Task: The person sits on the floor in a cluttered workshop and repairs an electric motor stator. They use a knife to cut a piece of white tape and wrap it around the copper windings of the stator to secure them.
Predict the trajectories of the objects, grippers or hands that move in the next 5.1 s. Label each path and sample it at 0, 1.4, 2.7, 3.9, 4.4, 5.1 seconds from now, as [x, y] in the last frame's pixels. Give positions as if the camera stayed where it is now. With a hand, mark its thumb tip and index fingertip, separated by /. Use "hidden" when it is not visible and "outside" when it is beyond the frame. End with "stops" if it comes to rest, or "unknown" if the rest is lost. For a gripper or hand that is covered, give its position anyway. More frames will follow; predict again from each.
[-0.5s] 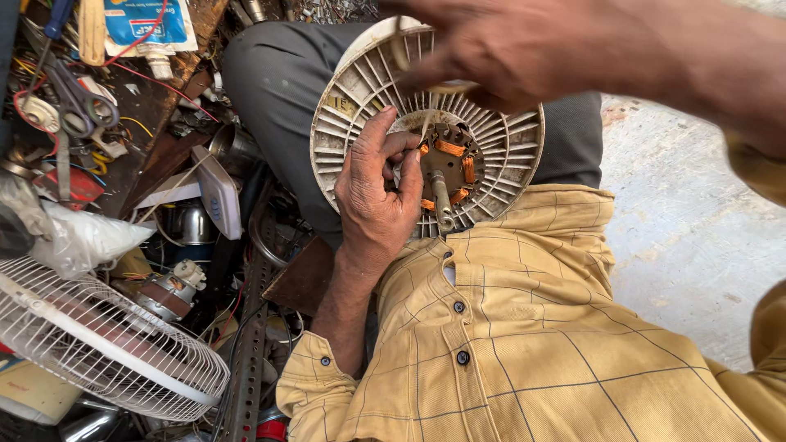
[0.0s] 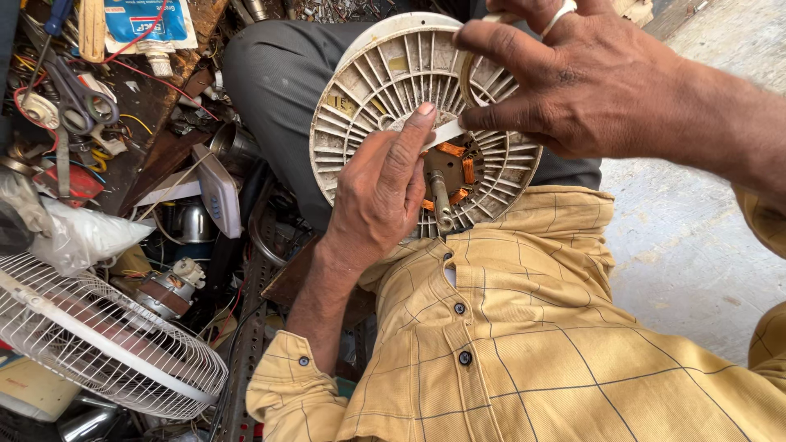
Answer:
roll of white tape: [494, 68] [477, 102] [486, 120] [481, 102] [502, 117] [493, 95]
left hand: [422, 157]/[421, 110] [433, 206]/[442, 142] [485, 213]/[426, 118] [474, 182]/[429, 105] [480, 179]/[435, 101] [440, 180]/[459, 69]
right hand: [518, 142]/[468, 127] [499, 161]/[447, 130] [491, 163]/[437, 117] [493, 137]/[441, 82] [508, 151]/[451, 106] [501, 147]/[470, 97]

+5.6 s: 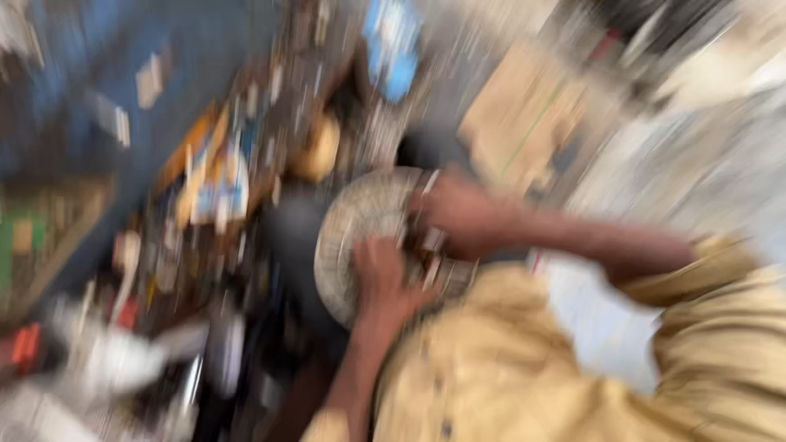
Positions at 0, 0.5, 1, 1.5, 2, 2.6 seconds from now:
roll of white tape: [439, 232] [442, 233] [448, 245] [431, 226] [444, 239] [440, 240]
left hand: [441, 285]/[396, 237] [437, 304]/[400, 223] [425, 307]/[408, 223] [436, 305]/[394, 239] [436, 301]/[401, 223] [436, 291]/[400, 233]
right hand: [438, 253]/[409, 241] [453, 263]/[409, 232] [456, 267]/[421, 233] [441, 256]/[408, 228] [452, 265]/[417, 234] [441, 265]/[411, 229]

